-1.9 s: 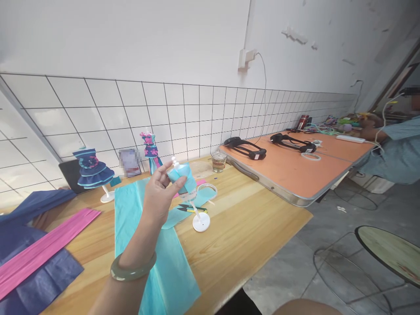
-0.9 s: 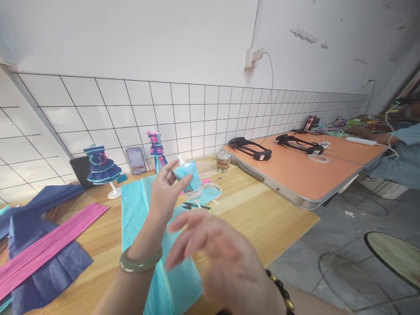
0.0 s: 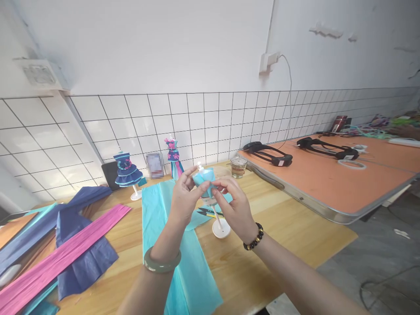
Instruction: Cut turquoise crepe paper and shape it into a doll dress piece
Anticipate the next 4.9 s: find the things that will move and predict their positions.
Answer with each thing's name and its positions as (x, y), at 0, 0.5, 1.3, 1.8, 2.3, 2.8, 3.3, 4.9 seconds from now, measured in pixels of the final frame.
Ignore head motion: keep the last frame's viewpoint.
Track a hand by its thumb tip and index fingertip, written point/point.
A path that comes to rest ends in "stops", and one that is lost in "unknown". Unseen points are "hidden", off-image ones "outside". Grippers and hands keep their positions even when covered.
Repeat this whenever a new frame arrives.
white mini dress form on stand: (209, 198) (211, 198) (213, 196) (215, 193) (216, 195) (214, 196) (215, 196) (265, 175)
small turquoise crepe paper piece: (205, 179) (206, 181) (205, 175) (206, 172) (200, 175) (197, 179) (199, 180) (194, 188)
left hand: (209, 183)/(198, 167) (208, 183)/(198, 167) (211, 186)/(190, 161) (210, 184)/(199, 169) (205, 181)/(203, 176) (195, 178)/(198, 181) (194, 180)/(197, 182) (180, 188)/(181, 187)
right hand: (217, 190)/(211, 186) (214, 203)/(216, 189) (212, 204)/(212, 210) (214, 202)/(214, 197) (215, 203)/(216, 197) (215, 205)/(213, 202) (219, 204)/(214, 211) (260, 184)/(262, 180)

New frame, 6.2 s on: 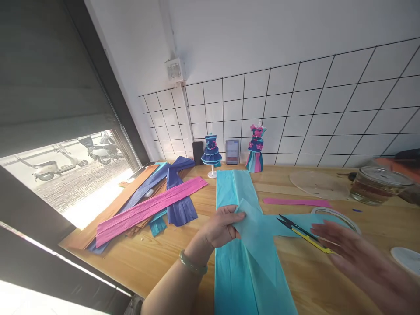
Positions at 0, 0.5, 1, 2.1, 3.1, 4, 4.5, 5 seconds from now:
small turquoise crepe paper piece: (257, 236) (262, 237) (258, 237) (261, 241) (272, 246) (289, 285) (301, 281) (282, 265)
large folded turquoise crepe paper sheet: (238, 255) (238, 255) (238, 255) (238, 255) (238, 255) (194, 219) stops
left hand: (245, 215)/(247, 218) (249, 217)/(246, 222) (248, 217)/(244, 223) (251, 227)/(253, 224) (259, 229)/(258, 216) (193, 195)/(199, 190) (277, 269)/(262, 262) (258, 249)/(251, 249)
right hand: (332, 256)/(325, 230) (276, 243)/(266, 220) (281, 262)/(270, 256) (277, 257)/(280, 266) (284, 248)/(293, 260) (294, 247)/(284, 247) (297, 236)/(306, 258) (288, 244)/(289, 247)

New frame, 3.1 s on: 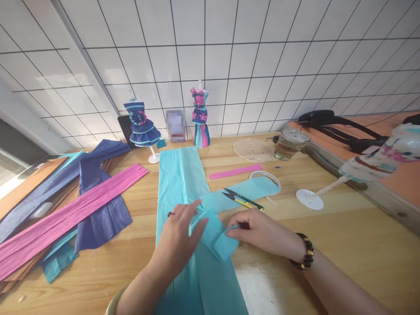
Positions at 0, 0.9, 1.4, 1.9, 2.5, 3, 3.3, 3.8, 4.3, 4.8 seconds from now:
small turquoise crepe paper piece: (217, 234) (232, 277) (242, 270) (226, 253) (217, 244) (215, 235) (214, 228) (217, 229) (224, 232) (224, 242)
large folded turquoise crepe paper sheet: (184, 197) (128, 229) (123, 234) stops
left hand: (203, 220)/(202, 203) (117, 198)/(131, 186) (221, 260)/(207, 255) (202, 244)/(195, 247) (194, 237)/(189, 218) (197, 242)/(185, 209) (197, 239)/(186, 209) (196, 246)/(196, 211) (200, 247)/(210, 223) (205, 252)/(217, 222)
right hand: (228, 233)/(235, 242) (235, 233)/(228, 230) (238, 221)/(246, 236) (230, 229)/(232, 228) (233, 222)/(226, 213) (235, 208)/(223, 196) (200, 277)/(213, 260) (211, 255)/(214, 266) (219, 258)/(224, 270) (237, 216)/(232, 214)

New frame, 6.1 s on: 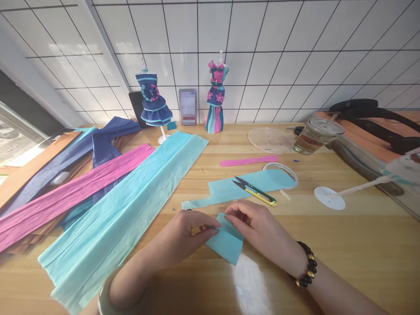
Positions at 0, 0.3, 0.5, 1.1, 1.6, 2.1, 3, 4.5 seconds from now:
small turquoise crepe paper piece: (226, 239) (225, 246) (223, 249) (223, 250) (222, 248) (215, 234) (218, 229) (218, 233)
left hand: (214, 231)/(222, 230) (215, 233)/(219, 205) (217, 232)/(221, 215) (217, 233)/(223, 225) (216, 230)/(218, 232) (209, 220)/(209, 223) (208, 217)/(208, 222) (212, 222)/(213, 227)
right hand: (232, 215)/(229, 222) (228, 224)/(227, 230) (227, 226)/(223, 230) (225, 227)/(223, 232) (227, 226)/(224, 234) (226, 235)/(227, 228) (231, 219)/(231, 223) (226, 223)/(221, 228)

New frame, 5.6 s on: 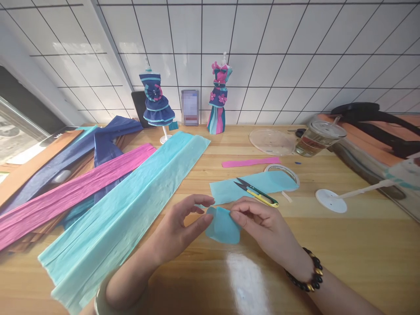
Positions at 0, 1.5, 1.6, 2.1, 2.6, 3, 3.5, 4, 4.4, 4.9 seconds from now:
small turquoise crepe paper piece: (223, 226) (228, 220) (227, 221) (227, 224) (227, 221) (223, 222) (223, 216) (225, 212) (226, 212) (227, 209)
left hand: (210, 215)/(212, 203) (218, 229)/(219, 241) (218, 228)/(218, 240) (220, 243)/(222, 247) (216, 226)/(209, 220) (222, 233)/(218, 206) (225, 238)/(226, 207) (226, 236)/(212, 189) (215, 210)/(203, 185) (203, 197)/(205, 190)
right hand: (234, 212)/(231, 221) (239, 205)/(236, 212) (238, 206)/(236, 212) (237, 206)/(232, 212) (238, 207)/(235, 213) (235, 209)/(231, 214) (237, 205)/(234, 209) (241, 200)/(239, 205) (243, 199)/(240, 205) (243, 204)/(240, 210)

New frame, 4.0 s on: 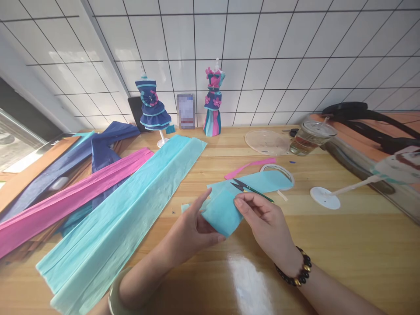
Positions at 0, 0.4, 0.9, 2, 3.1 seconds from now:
small turquoise crepe paper piece: (222, 213) (222, 212) (223, 209) (214, 218) (216, 221)
left hand: (223, 236)/(209, 191) (212, 211)/(200, 187) (200, 198)/(203, 192) (209, 209)/(210, 214) (204, 213)/(208, 210)
right hand: (237, 200)/(235, 205) (239, 199)/(235, 205) (239, 204)/(236, 210) (224, 212)/(217, 200) (227, 213)/(221, 212)

